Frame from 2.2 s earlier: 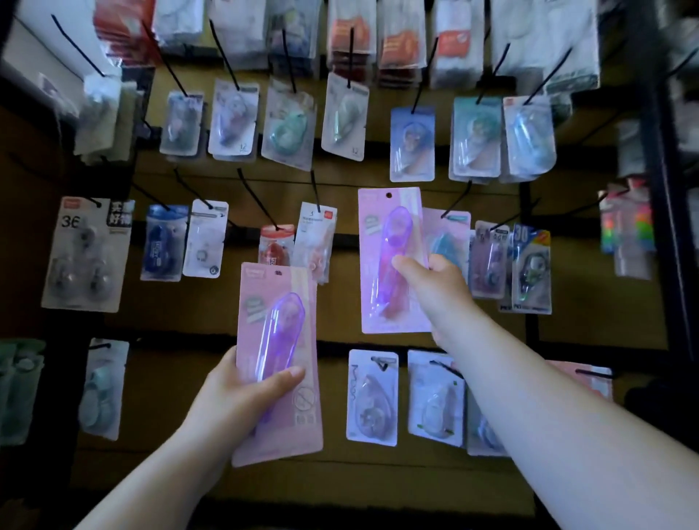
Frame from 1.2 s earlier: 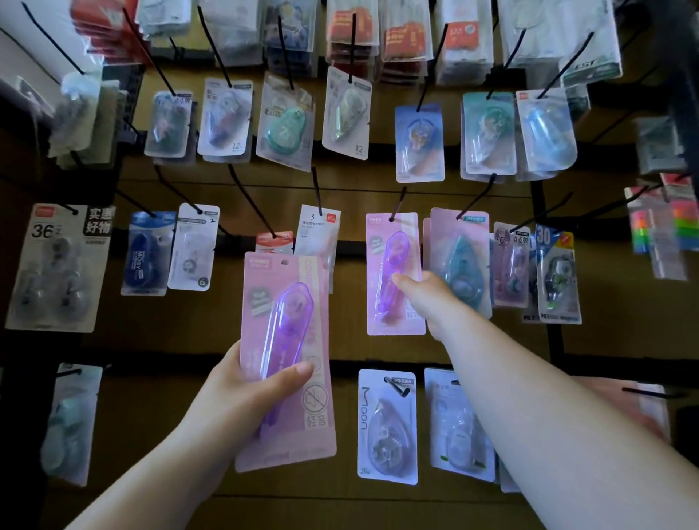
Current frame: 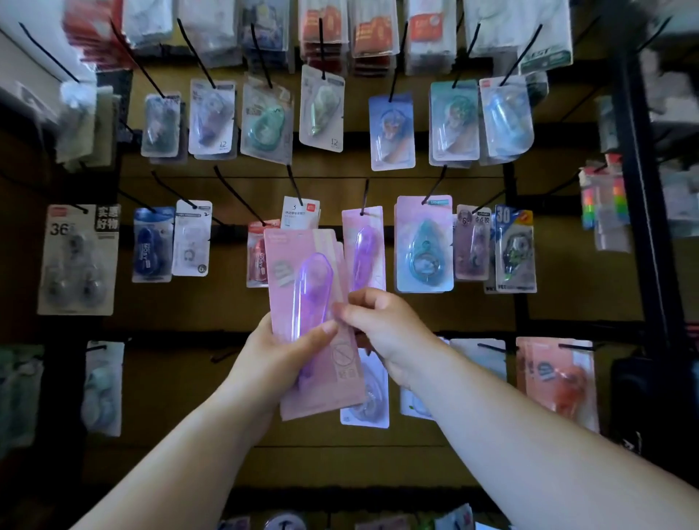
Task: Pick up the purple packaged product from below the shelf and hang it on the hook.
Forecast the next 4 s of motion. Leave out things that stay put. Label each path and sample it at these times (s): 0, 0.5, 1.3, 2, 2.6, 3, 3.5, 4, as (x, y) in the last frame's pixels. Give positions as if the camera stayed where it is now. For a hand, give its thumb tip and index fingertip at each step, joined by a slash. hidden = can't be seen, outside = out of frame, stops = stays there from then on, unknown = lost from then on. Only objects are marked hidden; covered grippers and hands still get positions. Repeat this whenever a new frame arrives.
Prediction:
purple correction tape pen on pink card: (310, 320) (358, 285) (374, 239) (368, 249) (359, 255) (359, 233) hidden hidden
purple correction tape pen on pink card: hidden (302, 325) (255, 343) (268, 331) (279, 327) (310, 283) (365, 237) (369, 238)
left hand: (335, 321)/(330, 306) (300, 309)/(309, 307) (256, 330)/(263, 330) (268, 320)/(277, 320) (279, 322)/(291, 315) (306, 276)/(316, 275) (352, 243)/(326, 216) (357, 246)/(341, 220)
right hand: (325, 305)/(333, 311) (372, 279)/(374, 280) (391, 233)/(386, 239) (385, 245)/(380, 252) (374, 256)/(376, 257) (333, 251)/(326, 259) (383, 230)/(376, 241) (385, 228)/(374, 236)

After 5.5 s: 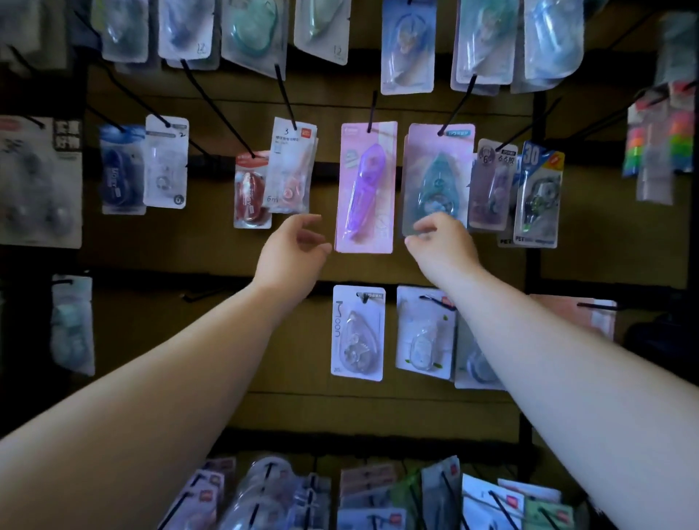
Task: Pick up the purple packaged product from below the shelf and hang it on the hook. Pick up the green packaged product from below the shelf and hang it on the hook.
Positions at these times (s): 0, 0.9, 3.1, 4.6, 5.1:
green Moon correction tape pack: hidden outside outside outside (395, 498)
purple Moon correction tape pack: hidden outside outside (377, 519) (300, 500)
purple cartoon correction tape pack: hidden outside outside (335, 482) (266, 404)
left hand: (329, 237)/(320, 209) outside outside outside/(322, 460) (317, 488)/(284, 473)
right hand: (412, 230)/(412, 218) outside outside outside (376, 447)/(378, 442)

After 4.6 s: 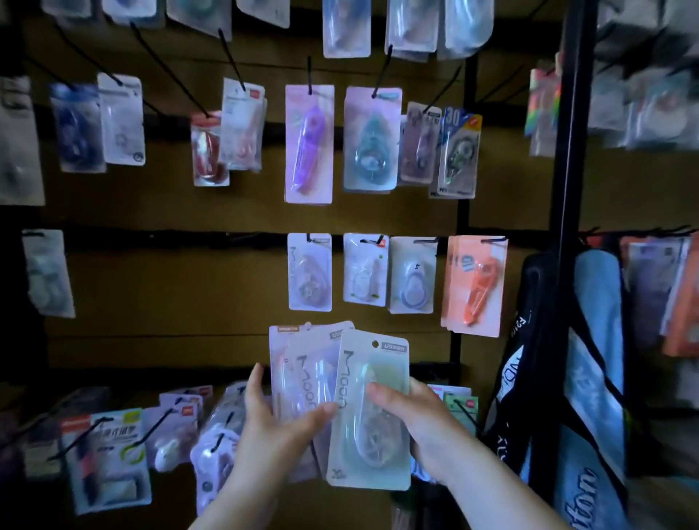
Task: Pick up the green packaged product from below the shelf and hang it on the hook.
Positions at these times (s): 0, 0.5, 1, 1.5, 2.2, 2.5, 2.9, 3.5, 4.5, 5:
green Moon correction tape pack: (370, 410) (316, 351) (286, 276) (296, 279) (293, 274) (264, 268) (264, 268) (264, 268) hidden hidden
purple Moon correction tape pack: (317, 388) (262, 381) (224, 378) (223, 382) (215, 382) (229, 382) (260, 388) (331, 295) (322, 280) (325, 276)
purple cartoon correction tape pack: (285, 366) (234, 319) (199, 326) (199, 328) (193, 319) (201, 318) (226, 322) (257, 379) (233, 378) (235, 364)
left hand: (347, 408)/(274, 351) (269, 364)/(244, 355) (227, 387)/(221, 341) (226, 363)/(219, 337) (199, 381)/(201, 343) (226, 369)/(208, 345) (242, 365)/(232, 353) (215, 359)/(226, 356) (186, 360)/(196, 358) (180, 345)/(190, 342)
right hand: (359, 398)/(352, 386) (314, 339)/(314, 334) (289, 259)/(293, 256) (296, 268)/(303, 264) (292, 265)/(307, 267) (293, 318)/(298, 321) (254, 366)/(264, 357) (322, 283)/(325, 277) (316, 274)/(323, 272) (325, 285)/(340, 276)

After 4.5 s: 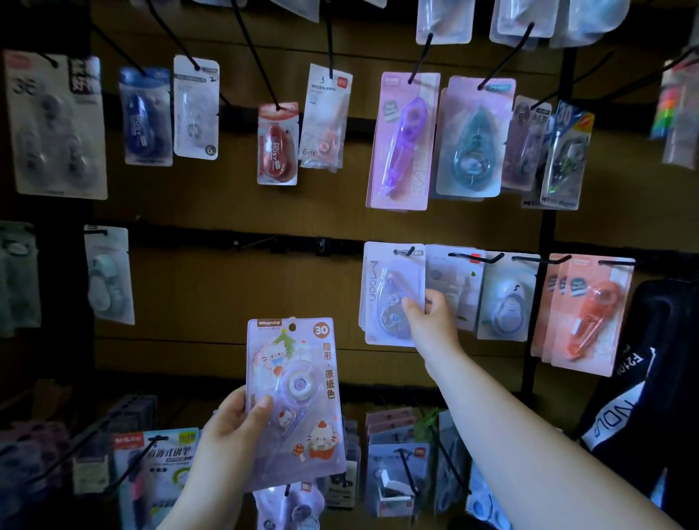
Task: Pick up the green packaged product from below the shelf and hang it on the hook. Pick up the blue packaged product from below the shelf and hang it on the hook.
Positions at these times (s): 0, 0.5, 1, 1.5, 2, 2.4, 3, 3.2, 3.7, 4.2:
purple cartoon correction tape pack: (295, 400) (298, 385) (316, 312) (325, 309) (320, 303) (322, 286) (324, 277) stops
left hand: (271, 392)/(284, 391) (270, 377)/(284, 375) (287, 297)/(300, 294) (297, 293)/(306, 291) (311, 303)/(288, 285) (304, 291)/(283, 270) (283, 340)/(269, 313) (234, 480)/(243, 458) outside outside
right hand: (407, 293)/(409, 290) (423, 308)/(433, 296) (339, 289)/(339, 296) (347, 288)/(341, 287) (333, 289)/(334, 294) (332, 280)/(338, 277) (320, 339)/(345, 303) (320, 428)/(315, 395) outside outside

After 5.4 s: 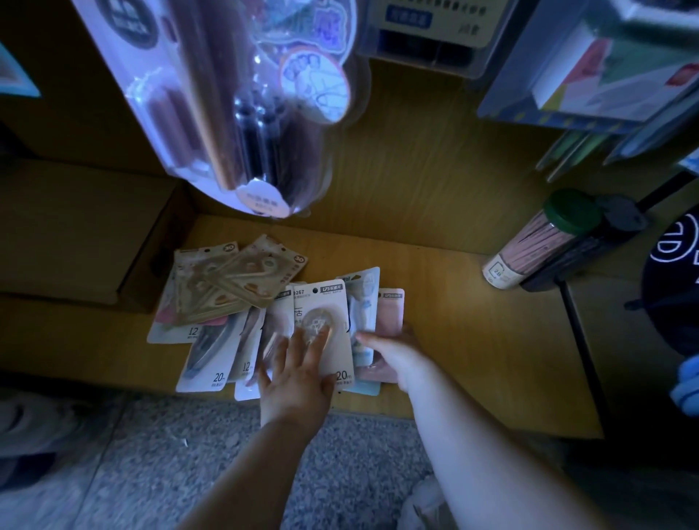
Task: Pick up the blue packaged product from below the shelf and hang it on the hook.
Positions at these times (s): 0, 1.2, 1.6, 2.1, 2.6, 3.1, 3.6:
blue correction tape pack: (362, 315) (390, 338) outside hidden hidden hidden hidden
pink Moon correction tape pack: (384, 331) (497, 398) hidden hidden hidden hidden hidden
green Moon correction tape pack: (363, 388) (427, 508) hidden hidden hidden hidden hidden
left hand: (331, 366)/(319, 314) (366, 346)/(389, 331) unknown
right hand: (353, 334)/(367, 334) (434, 422)/(414, 338) unknown

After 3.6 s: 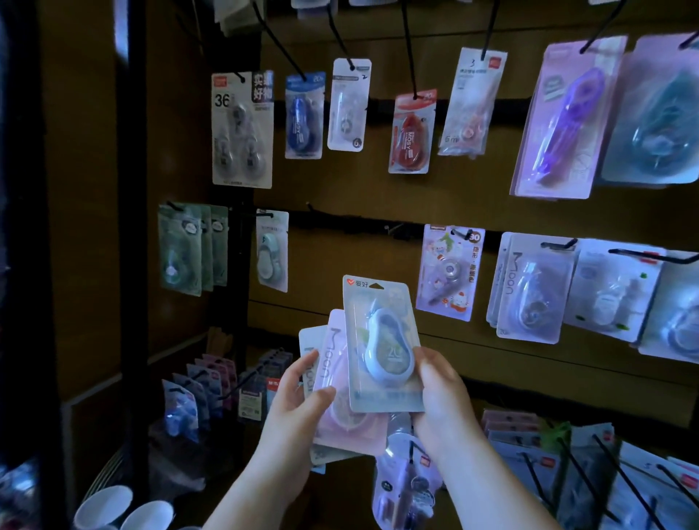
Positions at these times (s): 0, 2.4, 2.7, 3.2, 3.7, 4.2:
blue correction tape pack: (383, 344) (337, 253) stops
pink Moon correction tape pack: (345, 388) (264, 359) (331, 364) (420, 384) (483, 391) (626, 322)
green Moon correction tape pack: (313, 382) (220, 352) (283, 345) (385, 371) (441, 387) (530, 392)
left hand: (338, 383)/(327, 349) (256, 367)/(225, 318) (318, 377)/(286, 323) (411, 399)/(366, 334) (437, 396)/(413, 339) (497, 387)/(477, 333)
right hand: (406, 345)/(398, 349) (335, 270)/(345, 271) (378, 304)/(358, 316) (428, 387)/(430, 374) (493, 397)/(499, 377) (624, 300)/(634, 293)

